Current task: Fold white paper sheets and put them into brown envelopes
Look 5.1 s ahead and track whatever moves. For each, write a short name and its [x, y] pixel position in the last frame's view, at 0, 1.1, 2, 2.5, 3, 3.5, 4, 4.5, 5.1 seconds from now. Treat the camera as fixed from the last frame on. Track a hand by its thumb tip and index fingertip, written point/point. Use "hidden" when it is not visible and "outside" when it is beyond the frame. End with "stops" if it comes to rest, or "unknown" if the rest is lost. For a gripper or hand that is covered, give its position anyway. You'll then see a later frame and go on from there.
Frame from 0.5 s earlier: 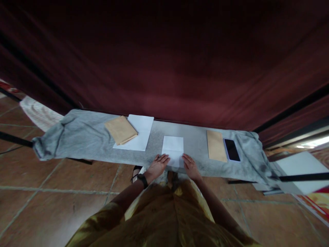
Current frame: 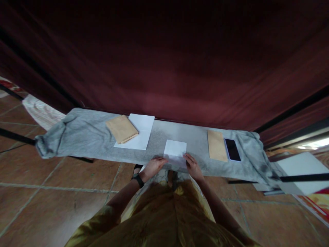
left hand: [164, 164]/[168, 163] [166, 154]/[167, 156] [167, 149]/[165, 150] [167, 149]/[165, 150] [167, 149]/[166, 150] [177, 155]/[176, 147] [175, 155]/[174, 147] [175, 155]/[174, 146] [186, 153]/[187, 147]
right hand: [188, 164]/[182, 157] [186, 156]/[184, 158] [185, 152]/[185, 152] [185, 152]/[185, 146] [179, 154]/[180, 147] [179, 155]/[179, 147] [181, 154]/[182, 147] [181, 159]/[182, 152] [182, 163]/[181, 156]

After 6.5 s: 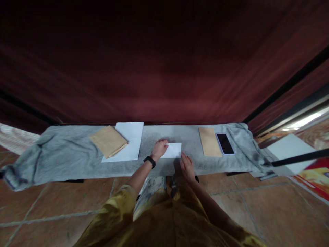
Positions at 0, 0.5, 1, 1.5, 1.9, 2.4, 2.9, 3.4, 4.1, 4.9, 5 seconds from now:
folded white paper sheet: [171, 150] [170, 156] [170, 157] [170, 156] [170, 156] [170, 157] [172, 159] stops
left hand: [167, 145]/[168, 145] [166, 163]/[170, 161] [171, 164]/[173, 156] [172, 163]/[171, 153] [168, 161]/[166, 152] [170, 163]/[166, 153] [171, 163]/[168, 154] [174, 173]/[176, 163] [175, 174]/[177, 163] [170, 155]/[170, 148] [169, 154]/[170, 149]
right hand: [182, 161]/[182, 154] [187, 158]/[184, 152] [175, 163]/[174, 155] [175, 159]/[172, 153] [174, 160]/[174, 151] [175, 160]/[177, 151] [178, 167]/[180, 157] [179, 169]/[180, 158] stops

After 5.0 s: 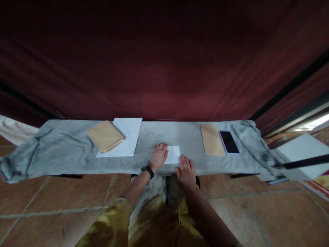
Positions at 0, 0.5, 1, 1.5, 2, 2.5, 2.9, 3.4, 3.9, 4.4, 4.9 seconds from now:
folded white paper sheet: [171, 154] [174, 142] [170, 156] stops
left hand: [167, 151]/[168, 146] [168, 146]/[170, 147] [167, 164]/[171, 162] [173, 165]/[172, 158] [173, 166]/[173, 156] [178, 158]/[174, 150] [168, 156]/[165, 148] [167, 157]/[166, 147] [171, 156]/[167, 147] [183, 157]/[180, 149] [163, 156]/[159, 149]
right hand: [177, 169]/[179, 158] [183, 167]/[185, 156] [180, 163]/[180, 153] [176, 163]/[175, 155] [176, 161]/[176, 153] [176, 163]/[173, 153] [174, 160]/[174, 153] [171, 159]/[174, 150] [179, 165]/[179, 155] stops

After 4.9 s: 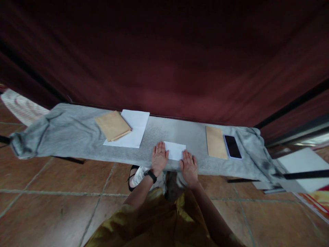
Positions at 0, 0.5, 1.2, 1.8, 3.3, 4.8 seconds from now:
left hand: [167, 152]/[164, 144] [166, 149]/[166, 149] [173, 153]/[169, 146] [163, 155]/[165, 146] [172, 156]/[171, 147] [172, 157]/[171, 149]
right hand: [182, 162]/[183, 152] [182, 162]/[183, 153] [181, 151]/[180, 149] [177, 157]/[177, 149] stops

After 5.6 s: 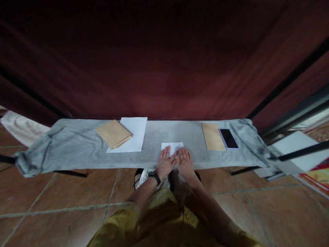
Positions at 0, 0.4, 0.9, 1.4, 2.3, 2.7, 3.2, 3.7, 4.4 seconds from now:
left hand: [175, 160]/[177, 151] [171, 161]/[169, 151] [176, 156]/[177, 148] [171, 155]/[169, 146] [176, 161]/[176, 152] [175, 161]/[175, 152] [174, 164]/[172, 153] [176, 170]/[175, 159] [175, 171]/[177, 157]
right hand: [178, 159]/[178, 151] [177, 162]/[179, 152] [181, 160]/[179, 152] [178, 154]/[179, 145] [182, 166]/[179, 156] [176, 164]/[176, 153] [177, 164]/[178, 154] [175, 158]/[172, 150] [180, 156]/[180, 147]

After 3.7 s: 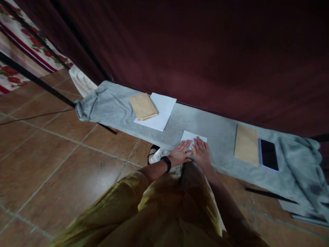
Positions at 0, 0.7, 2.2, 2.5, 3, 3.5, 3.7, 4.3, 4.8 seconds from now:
folded white paper sheet: [194, 142] [192, 141] [194, 140] [198, 132] [196, 140] [193, 139] stops
left hand: [191, 161]/[193, 150] [189, 161]/[196, 149] [185, 146]/[190, 144] [190, 140]/[190, 141] [192, 143]/[189, 143] [182, 140]/[183, 136] [182, 141]/[184, 136] [196, 149]/[200, 140] [194, 146]/[194, 136]
right hand: [194, 149]/[193, 141] [199, 150]/[203, 141] [206, 148]/[203, 142] [210, 153]/[210, 147] [202, 149]/[199, 149] [204, 146]/[205, 141] [203, 147]/[203, 142] [200, 147]/[199, 141] [199, 153]/[200, 145]

